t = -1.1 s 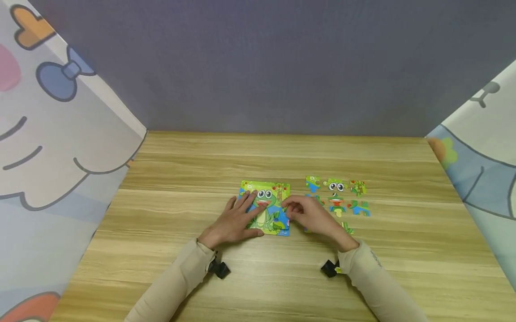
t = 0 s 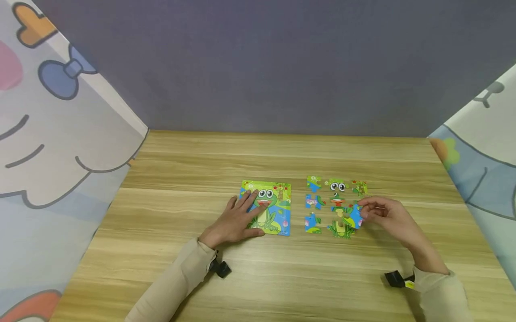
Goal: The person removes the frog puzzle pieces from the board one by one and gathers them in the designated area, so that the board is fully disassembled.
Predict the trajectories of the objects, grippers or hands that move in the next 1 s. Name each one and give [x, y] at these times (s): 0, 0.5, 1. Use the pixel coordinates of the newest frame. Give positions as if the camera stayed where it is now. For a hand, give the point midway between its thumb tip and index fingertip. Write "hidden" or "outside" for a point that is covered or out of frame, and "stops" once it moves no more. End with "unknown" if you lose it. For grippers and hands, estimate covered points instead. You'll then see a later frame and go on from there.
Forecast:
blue and green corner puzzle piece: [353, 216] [379, 230] hidden
right hand: [365, 214] [391, 226] unknown

